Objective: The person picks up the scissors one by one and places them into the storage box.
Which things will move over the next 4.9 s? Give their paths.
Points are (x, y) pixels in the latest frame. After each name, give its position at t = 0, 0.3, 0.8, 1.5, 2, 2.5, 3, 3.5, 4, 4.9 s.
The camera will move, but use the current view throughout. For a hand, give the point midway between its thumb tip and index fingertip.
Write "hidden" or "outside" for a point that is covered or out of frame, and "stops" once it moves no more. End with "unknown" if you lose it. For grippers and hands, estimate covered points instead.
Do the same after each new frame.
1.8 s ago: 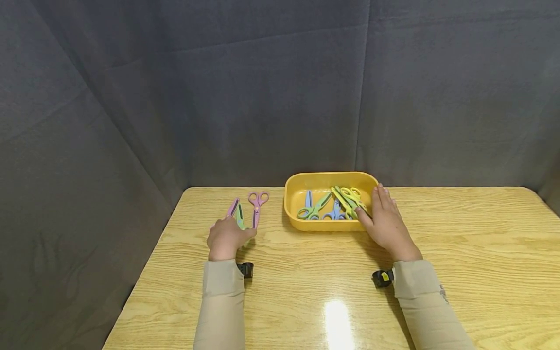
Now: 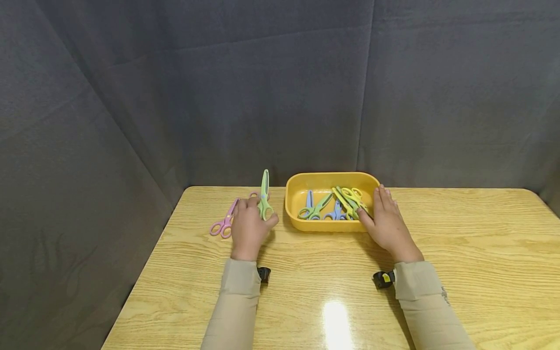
green scissors: (264, 195) (269, 194) (277, 192) (293, 191) (309, 190) (317, 191) (318, 198) (319, 201) (320, 205) (326, 204)
left hand: (269, 205) (273, 202) (281, 202) (296, 201) (310, 199) (318, 200) (320, 210) stops

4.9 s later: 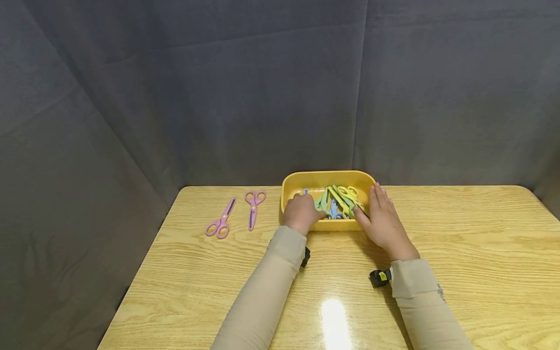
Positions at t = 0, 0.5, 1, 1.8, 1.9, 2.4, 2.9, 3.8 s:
left hand: (317, 209) (317, 208) (315, 202) (315, 200) (315, 200) (302, 200) (273, 195) (256, 212)

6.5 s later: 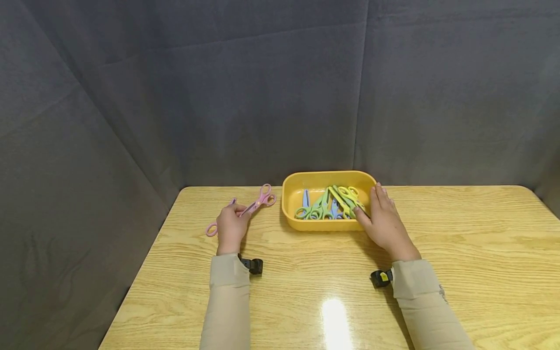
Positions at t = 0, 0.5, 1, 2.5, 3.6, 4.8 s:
pink scissors: (257, 204) (259, 202) (262, 193) (294, 194) (301, 202) (305, 202)
left hand: (252, 208) (252, 205) (254, 198) (282, 198) (290, 205) (291, 207)

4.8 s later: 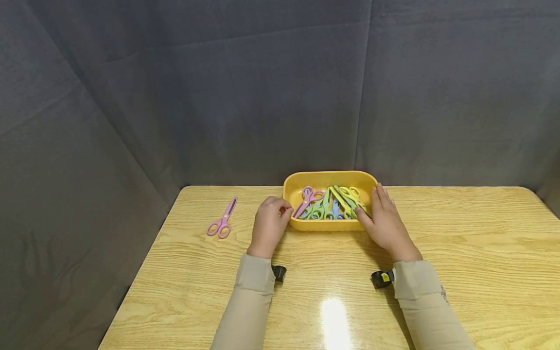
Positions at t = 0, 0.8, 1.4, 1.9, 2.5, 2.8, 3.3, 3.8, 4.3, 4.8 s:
pink scissors: (225, 218) (225, 218) (225, 218) (225, 218) (226, 216) (227, 218) (227, 218) (230, 218) (235, 217) (242, 215)
left hand: (292, 207) (281, 205) (256, 206) (243, 213) (234, 218) (232, 219) (234, 219) (237, 218) (243, 223) (250, 225)

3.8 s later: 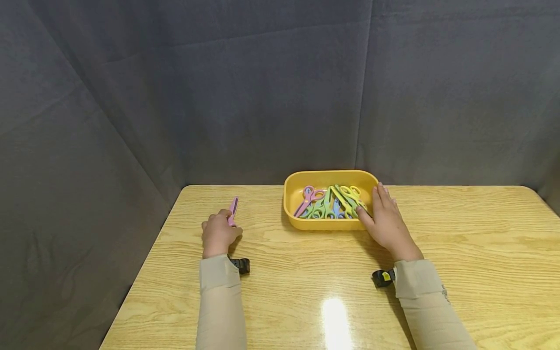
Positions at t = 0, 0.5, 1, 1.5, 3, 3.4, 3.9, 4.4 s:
pink scissors: (232, 216) (236, 215) (244, 213) (249, 211) (268, 194) (275, 194) (288, 194) (292, 200)
left hand: (238, 218) (244, 222) (251, 224) (257, 219) (276, 206) (282, 205) (293, 204) (295, 211)

